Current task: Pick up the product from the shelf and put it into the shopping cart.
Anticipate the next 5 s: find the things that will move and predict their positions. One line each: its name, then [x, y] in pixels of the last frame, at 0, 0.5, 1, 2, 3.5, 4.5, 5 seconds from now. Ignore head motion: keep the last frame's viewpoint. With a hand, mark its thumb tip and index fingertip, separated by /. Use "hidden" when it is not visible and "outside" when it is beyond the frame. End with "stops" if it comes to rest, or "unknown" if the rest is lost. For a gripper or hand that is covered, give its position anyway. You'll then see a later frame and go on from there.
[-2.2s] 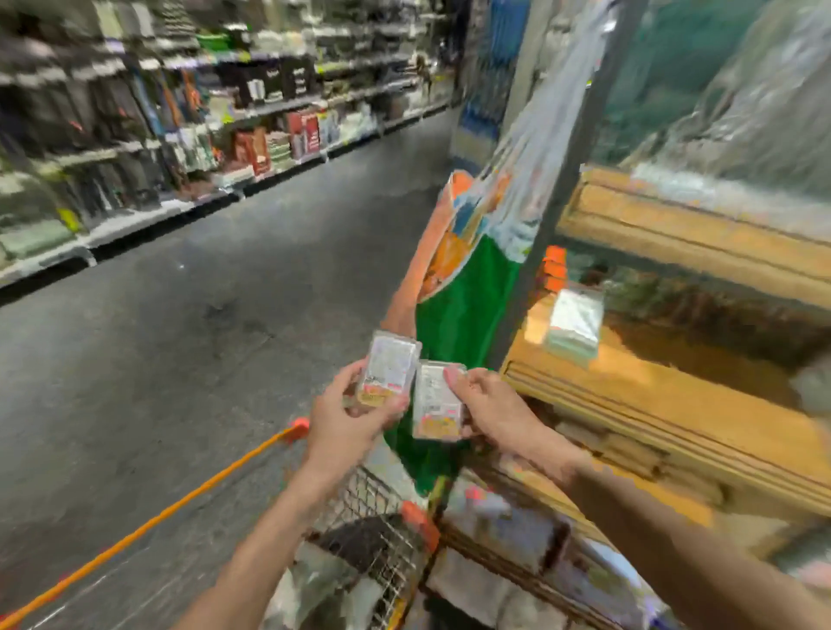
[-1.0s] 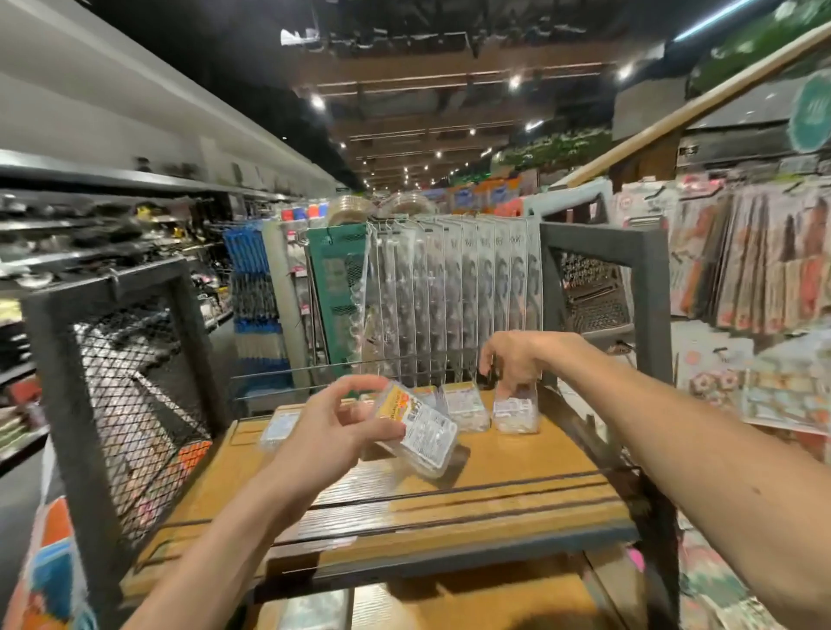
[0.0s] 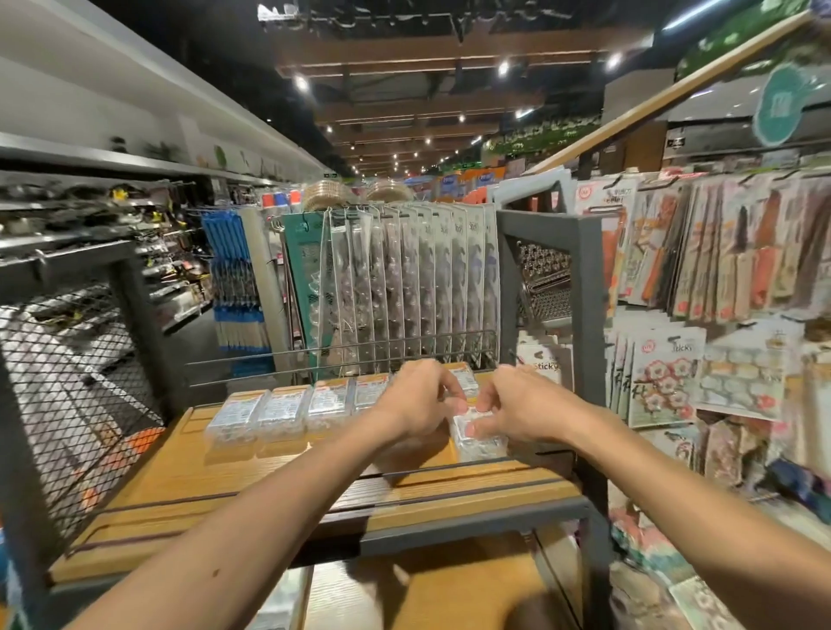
long clear pack with green label: hidden hidden hidden hidden hidden outside [352, 585]
left hand: [466, 404]/[464, 402] [416, 376]/[417, 365] unknown
right hand: [460, 429]/[478, 409] [439, 376]/[449, 360] unknown

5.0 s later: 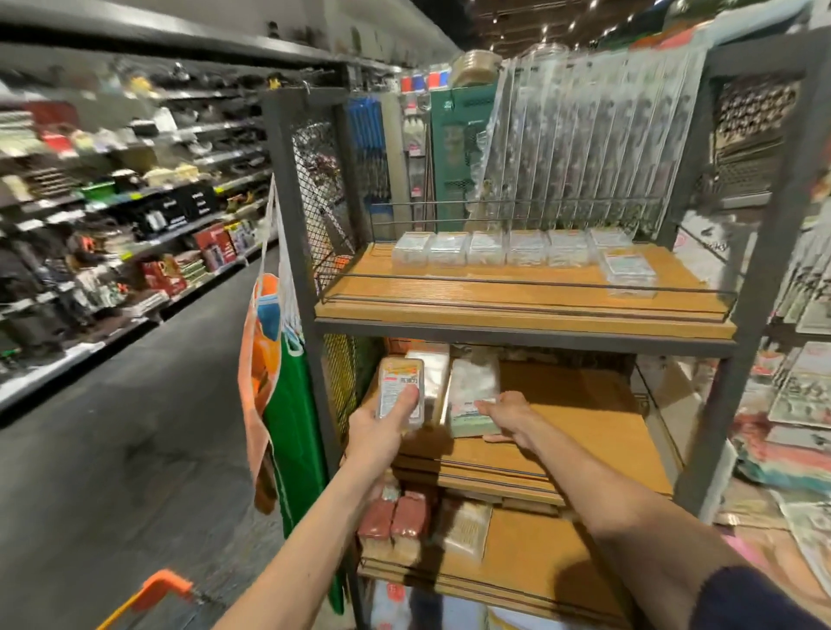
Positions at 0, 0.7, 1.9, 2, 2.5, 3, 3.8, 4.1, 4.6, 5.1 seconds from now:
small clear box with orange label: [401, 391] [427, 424] [557, 274] [560, 271] hidden hidden hidden hidden hidden [563, 277]
small clear box with orange label: hidden hidden hidden hidden hidden hidden outside outside outside [252, 363]
small clear box with orange label: hidden hidden hidden hidden hidden hidden outside outside outside [332, 328]
left hand: [412, 383]/[409, 389] [448, 416]/[408, 392] [552, 284]/[546, 259] [563, 282]/[549, 257] [305, 420]/[299, 395] outside outside outside outside [258, 373]/[271, 373]
right hand: [473, 405]/[483, 407] [443, 435]/[448, 415] [569, 274]/[573, 256] [572, 272]/[576, 252] [326, 426]/[316, 394] outside outside outside outside [305, 384]/[361, 315]

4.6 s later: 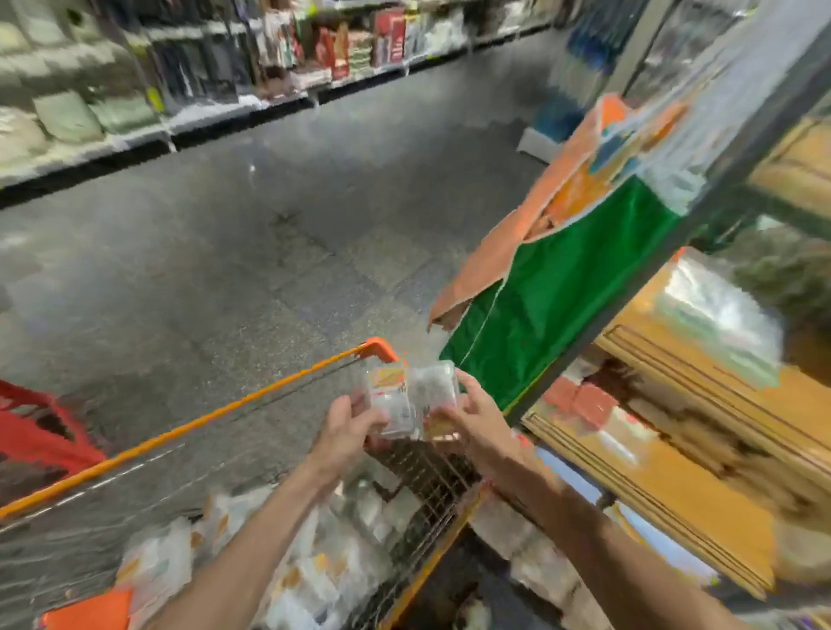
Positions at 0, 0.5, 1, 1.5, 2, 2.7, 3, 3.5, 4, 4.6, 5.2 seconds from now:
small clear box with orange label: [390, 399] outside outside outside outside hidden hidden hidden hidden hidden outside
small clear box with orange label: [435, 396] outside outside outside outside hidden hidden hidden hidden hidden outside
small clear box with orange label: hidden hidden hidden hidden hidden hidden hidden [244, 613] [238, 605] [360, 408] outside
small clear box with orange label: hidden hidden hidden hidden hidden hidden hidden [292, 594] [285, 580] [405, 409] outside
left hand: [392, 420]/[391, 403] outside outside outside outside [543, 311]/[512, 258] [293, 494]/[264, 465] outside/[218, 584] [265, 615]/[218, 580] [376, 444]/[357, 366] outside
right hand: [423, 405]/[429, 376] outside outside outside outside [615, 340]/[606, 302] [383, 494]/[372, 468] [297, 620]/[294, 567] [295, 604]/[297, 547] [409, 422]/[421, 396] outside

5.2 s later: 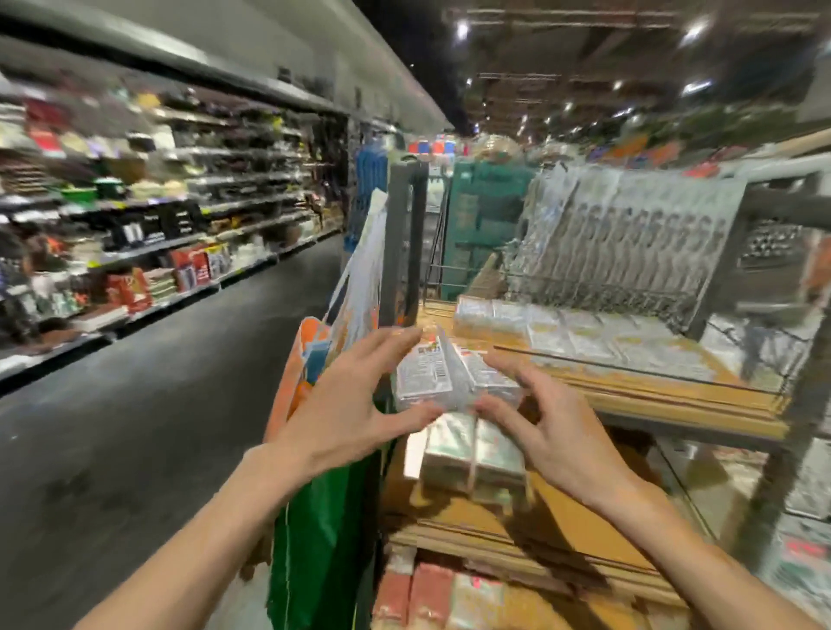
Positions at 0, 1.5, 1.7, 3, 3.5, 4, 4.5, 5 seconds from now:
small clear box with orange label: [423, 368] [478, 318] stops
small clear box with orange label: [484, 373] [520, 325] stops
left hand: [441, 407]/[427, 328] [452, 353]/[449, 325] [238, 621]/[235, 567] outside outside outside outside outside
right hand: [477, 393]/[478, 354] [468, 375]/[476, 377] outside outside outside outside outside outside

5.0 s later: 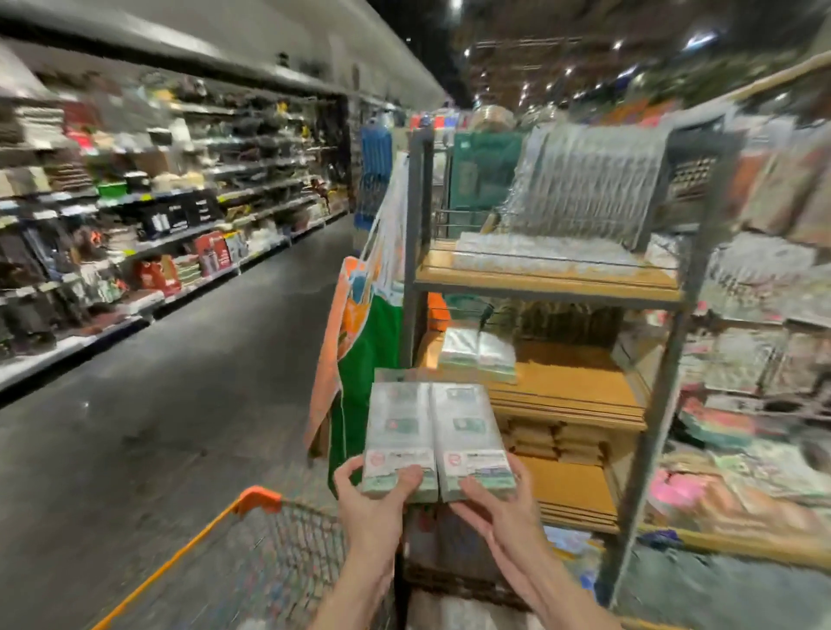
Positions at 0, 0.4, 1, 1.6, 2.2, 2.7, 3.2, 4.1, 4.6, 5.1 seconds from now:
long clear pack with green label: [399, 438] [546, 388] [563, 362] [553, 362] stops
long clear pack with green label: [469, 439] [596, 404] [595, 375] [585, 377] stops
small clear box with orange label: hidden hidden hidden hidden hidden hidden hidden outside outside [250, 511]
small clear box with orange label: hidden hidden hidden hidden hidden hidden hidden outside outside [291, 491]
left hand: [424, 468]/[374, 454] [555, 397]/[528, 383] [575, 366]/[551, 352] [555, 367]/[538, 342] [548, 350]/[531, 338] [340, 505]/[313, 497] outside outside outside [277, 525]/[252, 498]
right hand: [461, 488]/[491, 456] [596, 424]/[629, 411] [599, 378]/[625, 363] [591, 369]/[607, 369] [593, 360]/[616, 352] [380, 498]/[375, 475] outside outside outside [307, 472]/[330, 447]

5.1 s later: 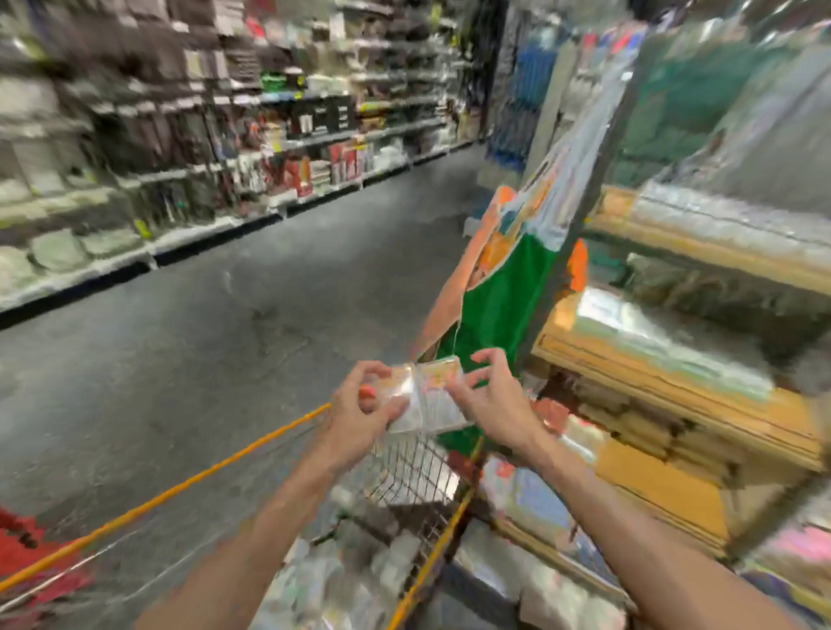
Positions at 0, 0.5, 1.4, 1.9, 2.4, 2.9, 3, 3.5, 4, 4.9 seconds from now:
small clear box with orange label: [397, 397] [763, 234] [711, 148] [761, 137] [795, 106] hidden hidden hidden hidden hidden
small clear box with orange label: [443, 394] outside [740, 156] [820, 124] outside hidden hidden hidden hidden hidden
small clear box with orange label: hidden hidden hidden hidden hidden hidden hidden outside outside [241, 582]
small clear box with orange label: hidden hidden hidden hidden hidden hidden hidden hidden [252, 575] [286, 545]
left hand: [411, 417]/[393, 386] [754, 301]/[731, 218] [719, 160]/[698, 139] [763, 158]/[732, 118] [668, 188]/[675, 160] [290, 486]/[267, 462] [250, 552]/[225, 534] outside outside [219, 597]/[227, 596]
right hand: [447, 380]/[470, 363] [744, 315]/[793, 260] [738, 149]/[730, 168] [781, 139]/[816, 114] [662, 203]/[667, 191] [327, 457]/[332, 427] [300, 517]/[303, 483] [297, 603]/[303, 587] [244, 597]/[272, 576] [297, 545]/[301, 544]

